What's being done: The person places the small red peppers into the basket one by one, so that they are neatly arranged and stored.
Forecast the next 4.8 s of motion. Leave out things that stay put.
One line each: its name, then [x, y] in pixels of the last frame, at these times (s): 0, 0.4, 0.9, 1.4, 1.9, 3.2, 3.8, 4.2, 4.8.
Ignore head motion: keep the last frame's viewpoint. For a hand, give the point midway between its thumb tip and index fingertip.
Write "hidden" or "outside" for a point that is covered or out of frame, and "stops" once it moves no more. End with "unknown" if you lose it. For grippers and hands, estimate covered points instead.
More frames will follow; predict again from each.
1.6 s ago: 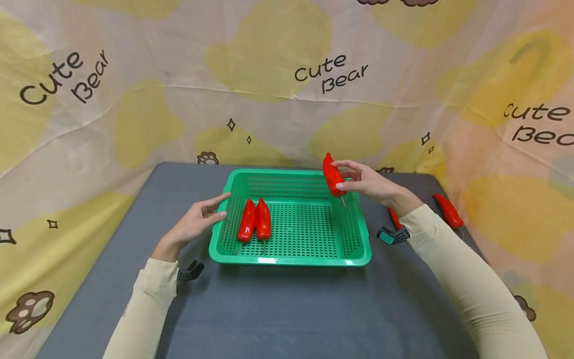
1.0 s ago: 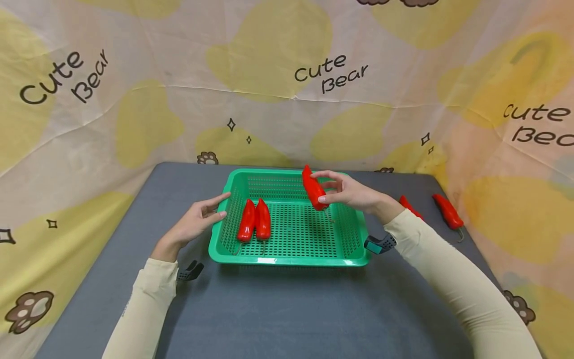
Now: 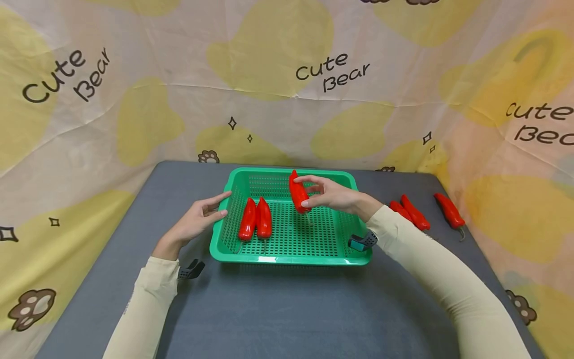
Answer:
small red pepper: [299, 193] [292, 200] [287, 204] [284, 210] [282, 214] [280, 220] stops
right hand: [295, 193] [288, 199] [283, 205] [279, 210] [275, 215] [277, 223] [276, 222] [279, 218] [286, 203]

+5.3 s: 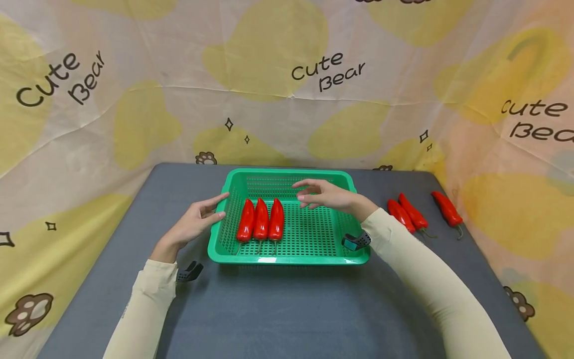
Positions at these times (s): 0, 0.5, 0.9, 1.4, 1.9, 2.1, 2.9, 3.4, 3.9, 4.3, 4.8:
right hand: [292, 194] [310, 190] [322, 186] [336, 179] [358, 183] [364, 186] [383, 196] [399, 200] [399, 208] [394, 213] [391, 217]

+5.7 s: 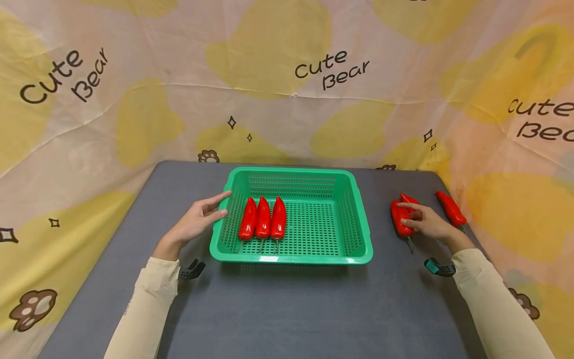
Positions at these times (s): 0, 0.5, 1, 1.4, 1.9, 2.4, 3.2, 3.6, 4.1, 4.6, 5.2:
small red pepper: [401, 218] [399, 212] [395, 206] [392, 204] [389, 203] [385, 199] [372, 193] [358, 192] [343, 189] [327, 190] [309, 194]
right hand: [397, 214] [398, 208] [395, 202] [391, 200] [386, 198] [383, 195] [370, 189] [357, 187] [340, 182] [324, 185] [304, 189]

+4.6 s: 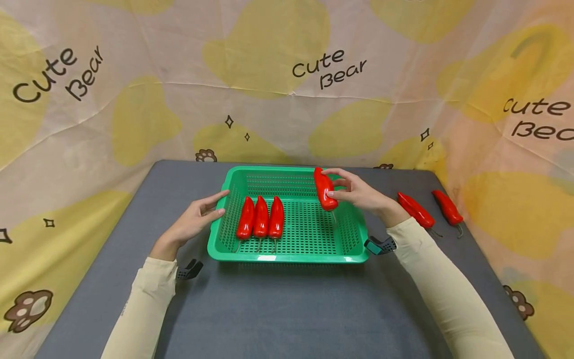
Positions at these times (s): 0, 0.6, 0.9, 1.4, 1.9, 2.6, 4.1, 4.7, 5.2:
small red pepper: [325, 189] [307, 194] [299, 198] [293, 208] [292, 221] stops
right hand: [321, 184] [302, 189] [294, 192] [286, 204] [287, 217] [289, 211] [319, 182] [344, 180] [371, 178]

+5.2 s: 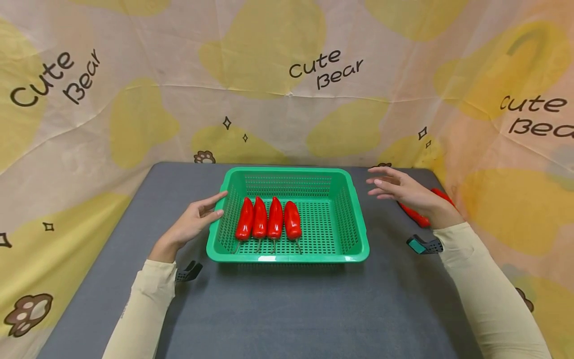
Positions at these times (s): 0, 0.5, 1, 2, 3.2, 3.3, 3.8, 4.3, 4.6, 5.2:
small red pepper: [415, 214] [415, 214] [415, 214] [414, 210] [410, 206] [410, 204] [407, 202] [403, 198] [398, 197] [390, 187]
right hand: [369, 178] [394, 178] [412, 182] [408, 203] [407, 201] [407, 200] [404, 198] [400, 195] [396, 192] [387, 183]

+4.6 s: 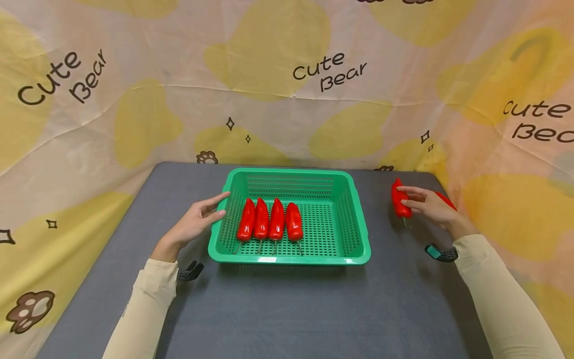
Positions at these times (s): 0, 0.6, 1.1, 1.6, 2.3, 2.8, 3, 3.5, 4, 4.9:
small red pepper: [400, 199] [392, 189] [379, 186] [364, 187] [346, 187] [332, 187] [327, 191] [319, 193] [313, 205] [310, 213]
right hand: [398, 195] [389, 186] [377, 183] [362, 184] [343, 184] [327, 185] [323, 189] [313, 192] [307, 204] [302, 213]

